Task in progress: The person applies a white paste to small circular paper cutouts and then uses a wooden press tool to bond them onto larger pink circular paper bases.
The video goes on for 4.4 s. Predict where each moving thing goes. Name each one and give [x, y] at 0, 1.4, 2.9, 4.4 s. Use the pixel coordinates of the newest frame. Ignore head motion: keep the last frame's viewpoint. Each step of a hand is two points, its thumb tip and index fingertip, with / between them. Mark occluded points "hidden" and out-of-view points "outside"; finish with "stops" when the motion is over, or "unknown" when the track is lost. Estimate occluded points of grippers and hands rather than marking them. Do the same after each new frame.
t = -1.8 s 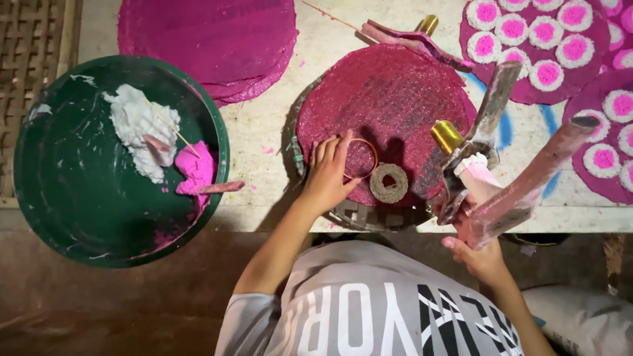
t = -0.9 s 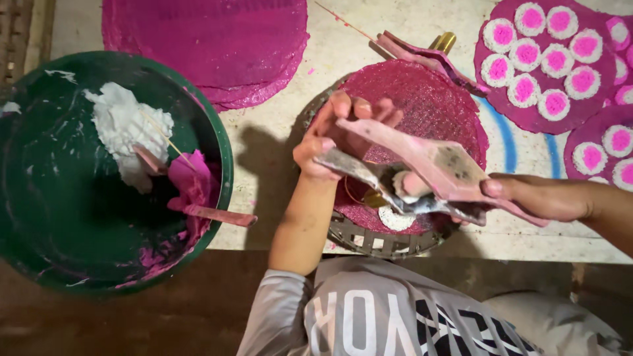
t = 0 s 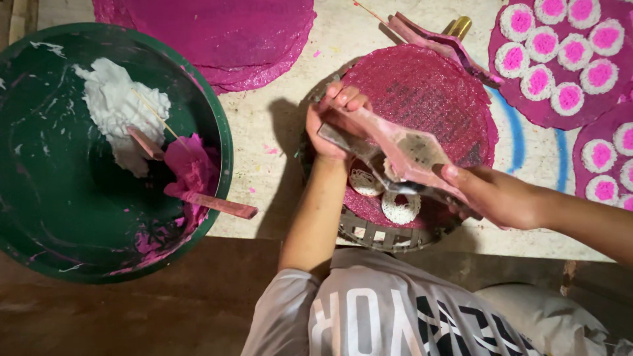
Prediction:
wooden dough press with brass nozzle: [404, 163] [544, 170] [399, 135] [445, 123]
thin orange ring mold: hidden [375, 171] [354, 136] [354, 136]
dark pink round mesh mat: [413, 133] [413, 133] [413, 133] [398, 135]
left hand: [321, 101]/[331, 99] [375, 196]/[375, 134] [299, 73]/[328, 70] [322, 84]/[325, 83]
right hand: [448, 170]/[457, 205] [616, 231]/[501, 209] [449, 128]/[433, 166] [499, 140]/[471, 169]

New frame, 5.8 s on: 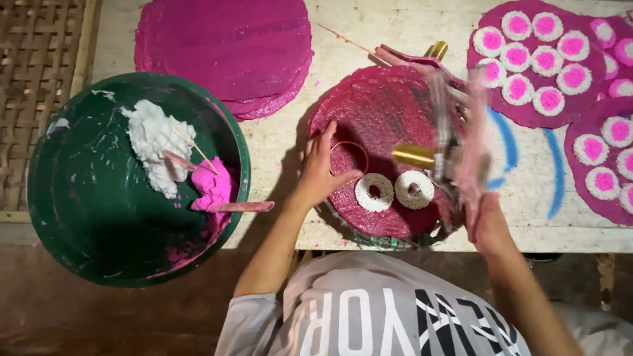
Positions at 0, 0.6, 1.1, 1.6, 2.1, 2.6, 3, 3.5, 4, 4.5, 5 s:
wooden dough press with brass nozzle: [458, 161] [342, 143] [351, 133] [370, 143] [468, 158] [490, 167] [501, 172] [400, 278] [362, 350] [128, 330] [36, 226]
thin orange ring mold: [348, 160] [338, 160] [338, 160] [338, 160] [341, 163] [341, 163] [342, 141] [342, 121] stops
wooden spatula with white paste: [179, 160] [179, 160] [179, 160] [179, 160] [179, 160] [179, 160] [179, 160] [179, 160] [179, 160] [179, 160] [155, 151]
left hand: [361, 176]/[331, 124] [247, 108]/[273, 120] [266, 100]/[285, 113] [277, 109]/[313, 107] [344, 183]/[336, 132] [343, 184]/[336, 132] [342, 166]/[329, 113] [410, 295]/[420, 287] [340, 341]/[353, 321] [135, 332]/[144, 310] [79, 226]/[64, 217]
right hand: [496, 190]/[445, 198] [368, 145]/[378, 157] [376, 136]/[395, 145] [412, 142]/[421, 166] [497, 198]/[456, 208] [515, 212]/[468, 215] [521, 217]/[472, 216] [460, 331]/[481, 291] outside [250, 331]/[253, 292] [178, 154]/[167, 133]

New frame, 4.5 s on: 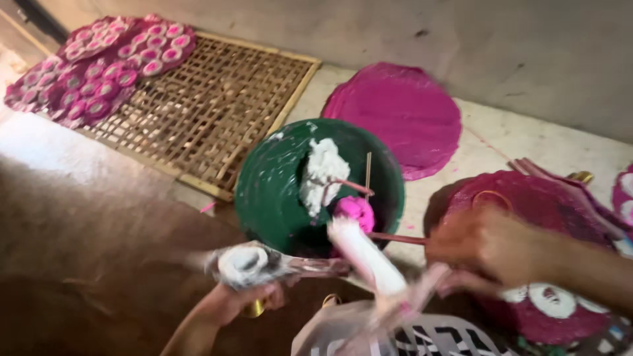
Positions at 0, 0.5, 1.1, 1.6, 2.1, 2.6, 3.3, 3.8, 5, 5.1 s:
wooden dough press with brass nozzle: [307, 277] [240, 193] [241, 201] [236, 184] [296, 177] [284, 190] [294, 188] [286, 192] [236, 158] [235, 158]
wooden spatula with white paste: [351, 185] [329, 175] [323, 172] [316, 205] [315, 177] [308, 202] [298, 204] [296, 201] [269, 187] [271, 197]
left hand: [282, 293]/[286, 282] [262, 204]/[258, 194] [268, 207]/[260, 192] [259, 192]/[243, 178] [293, 192]/[279, 154] [289, 208]/[285, 180] [301, 209]/[291, 173] [295, 212]/[283, 177] [259, 166]/[237, 140] [255, 165]/[233, 139]
right hand: [441, 292]/[444, 267] [338, 183]/[337, 167] [332, 166]/[328, 153] [327, 211]/[333, 209] [328, 184]/[334, 182] [351, 217]/[344, 204] [312, 218]/[310, 206] [331, 213]/[320, 200] [292, 213]/[273, 179] [301, 220]/[282, 192]

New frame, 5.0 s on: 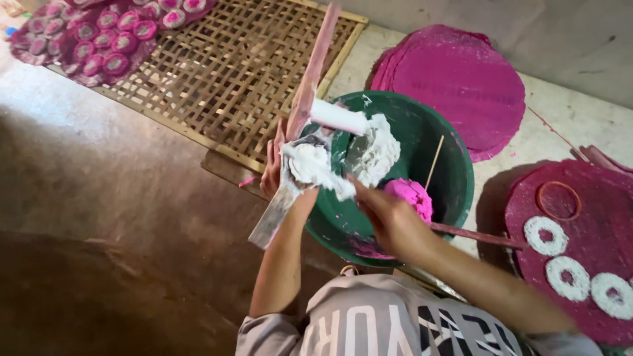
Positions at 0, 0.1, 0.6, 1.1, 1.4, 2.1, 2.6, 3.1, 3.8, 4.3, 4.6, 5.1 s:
wooden dough press with brass nozzle: [302, 148] [300, 149] [308, 144] [310, 166] [482, 216] [626, 348] outside outside outside outside [599, 254] [601, 255]
thin orange ring mold: [559, 201] [559, 201] [559, 201] [559, 201] [559, 201] [559, 201] [559, 201] [559, 201] [564, 257] [559, 252] stops
dark pink round mesh mat: [584, 247] [584, 247] [584, 247] [584, 247] [584, 247] [584, 247] [584, 247] [566, 263] [592, 265] [585, 267] stops
round woven basket tray: [601, 275] [601, 275] [601, 275] [601, 275] [601, 275] [601, 275] [601, 275] [581, 275] [594, 281] stops
wooden spatula with white paste: [341, 186] [341, 197] [352, 193] [391, 155] [409, 165] stops
left hand: [326, 159]/[304, 128] [322, 157]/[299, 127] [324, 156]/[305, 131] [320, 207]/[326, 179] [445, 265]/[469, 246] outside/[606, 346] [533, 205]/[510, 175] [504, 251]/[483, 233] [580, 265]/[569, 224] [579, 207]/[599, 197] [522, 173]/[546, 177] [527, 179]/[546, 184]
right hand: [367, 217]/[350, 179] [376, 226]/[357, 193] [387, 217]/[371, 194] [401, 167]/[399, 156] [606, 188]/[519, 130] outside outside outside outside/[608, 345] outside outside/[610, 297] outside/[626, 309]

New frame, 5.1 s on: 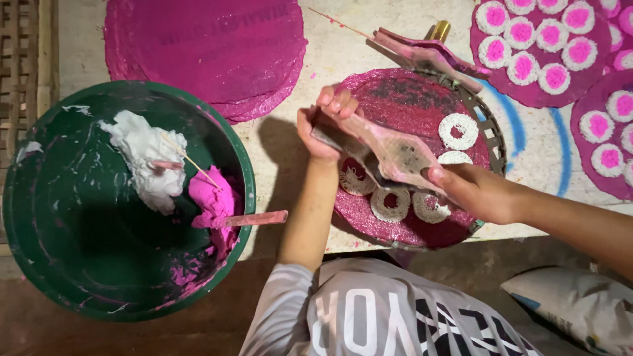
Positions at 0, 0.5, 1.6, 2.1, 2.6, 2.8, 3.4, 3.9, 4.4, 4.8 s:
wooden dough press with brass nozzle: [394, 160] [372, 164] [556, 201] [496, 190] [437, 150] [430, 154] [424, 146] [519, 135] [573, 181] [570, 184]
thin orange ring mold: [356, 176] hidden [407, 157] [430, 171] [421, 171] [421, 171] [421, 171] [421, 170] [424, 167] [385, 141]
left hand: [304, 109]/[323, 106] [283, 105]/[308, 108] [398, 181]/[404, 121] [450, 150]/[444, 110] [350, 102]/[375, 107] [353, 110]/[369, 115] [351, 97]/[364, 105] [432, 153]/[408, 122] [419, 186]/[404, 126] [377, 149]/[373, 106]
right hand: [433, 170]/[435, 191] [410, 179]/[408, 204] [608, 259]/[512, 225] [537, 216]/[491, 232] [474, 156]/[473, 185] [470, 159]/[479, 195] [456, 153]/[458, 178] [567, 157]/[542, 183] [622, 222]/[545, 210] [612, 227]/[537, 211]

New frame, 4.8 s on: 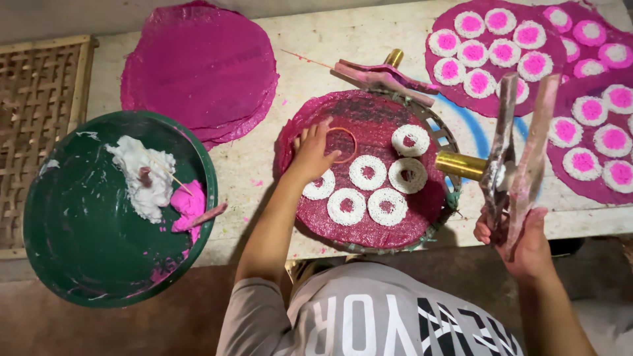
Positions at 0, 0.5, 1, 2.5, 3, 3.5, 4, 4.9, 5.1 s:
wooden dough press with brass nozzle: [509, 173] [366, 146] [333, 130] [475, 141] [536, 171] [393, 230] [286, 328] [29, 253] [38, 235]
thin orange ring mold: [338, 145] hidden hidden [340, 149] [371, 125] [363, 136] stops
wooden spatula with white paste: [144, 176] [144, 176] [144, 176] [144, 176] [144, 176] [144, 176] [144, 176] [154, 167] [156, 164]
left hand: [339, 155]/[330, 117] [296, 94]/[318, 81] [246, 102]/[270, 109] [346, 168]/[331, 118] [368, 151]/[374, 125] [379, 252]/[395, 218] [262, 317]/[267, 309] [39, 296]/[68, 267] [74, 238]/[65, 230]
right hand: [550, 210]/[488, 204] [407, 149]/[407, 181] [356, 122]/[385, 149] [501, 174]/[458, 175] [556, 211]/[501, 211] [433, 266]/[441, 239] outside/[299, 330] [50, 180]/outside [149, 174]/[142, 162]

